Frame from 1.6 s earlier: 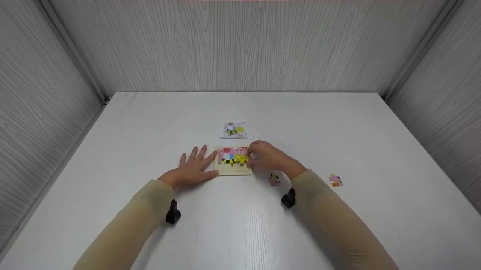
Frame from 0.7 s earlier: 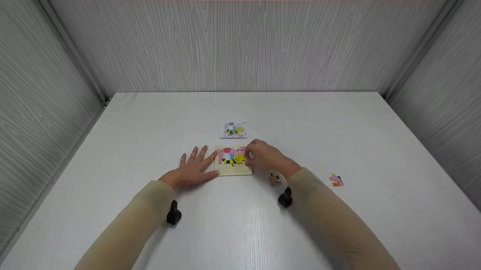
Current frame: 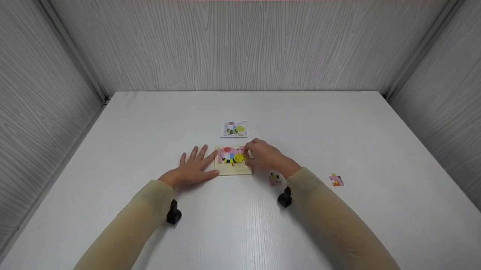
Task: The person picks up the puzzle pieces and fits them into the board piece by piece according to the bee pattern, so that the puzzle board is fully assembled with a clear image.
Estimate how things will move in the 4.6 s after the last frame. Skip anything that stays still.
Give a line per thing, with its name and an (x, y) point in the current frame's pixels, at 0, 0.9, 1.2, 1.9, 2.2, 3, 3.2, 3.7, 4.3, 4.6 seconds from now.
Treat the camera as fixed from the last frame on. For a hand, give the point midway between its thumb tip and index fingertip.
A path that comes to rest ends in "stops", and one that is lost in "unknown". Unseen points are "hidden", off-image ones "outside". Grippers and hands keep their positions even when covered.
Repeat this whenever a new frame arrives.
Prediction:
right hand: (242, 156) (238, 159) (237, 161) (239, 157) (246, 157) (267, 164) (270, 166) (276, 175) stops

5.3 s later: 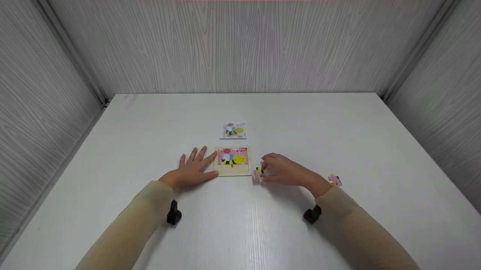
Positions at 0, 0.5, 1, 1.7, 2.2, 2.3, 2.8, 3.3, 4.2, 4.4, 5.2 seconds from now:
pink corner puzzle piece with bee stripes: (259, 175) (248, 172) (239, 169) (227, 167) (224, 168) stops
right hand: (260, 174) (248, 171) (239, 167) (228, 166) (225, 166) (225, 165) (224, 165) (222, 163) (226, 163) (230, 163) (250, 163)

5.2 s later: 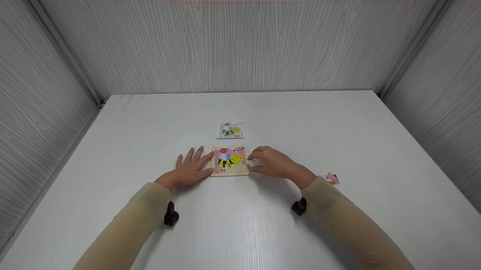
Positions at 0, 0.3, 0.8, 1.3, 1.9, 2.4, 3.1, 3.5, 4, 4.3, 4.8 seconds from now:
pink edge puzzle piece with bee legs: (304, 179) (304, 179) (304, 179) (304, 179) (304, 179) (304, 179) (304, 179) (304, 179) (301, 177) (297, 175) (291, 173)
right hand: (246, 163) (254, 162) (267, 163) (281, 163) (297, 169) (305, 178) (304, 179) (305, 178) (302, 176) (299, 174) (292, 172)

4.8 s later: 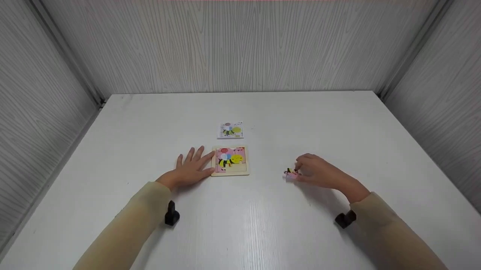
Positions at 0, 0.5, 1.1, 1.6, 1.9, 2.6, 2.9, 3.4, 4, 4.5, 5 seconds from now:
pink edge puzzle piece with bee legs: (292, 173) (285, 172) (275, 169) (265, 167) (257, 166) (242, 166) (236, 167) (230, 168) stops
right hand: (292, 172) (285, 170) (276, 168) (265, 167) (258, 166) (243, 164) (238, 164) (231, 166) stops

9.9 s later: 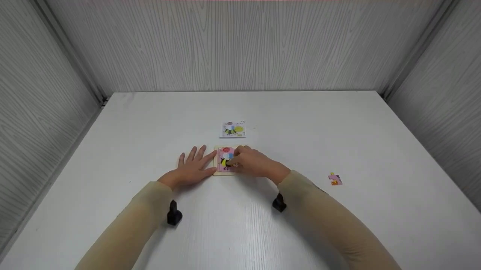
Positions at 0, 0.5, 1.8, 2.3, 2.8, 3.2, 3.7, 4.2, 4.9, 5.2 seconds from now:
right hand: (227, 165) (227, 164) (229, 167) (229, 165) (227, 166) (227, 166) (229, 166) (230, 169) (240, 162) (248, 161)

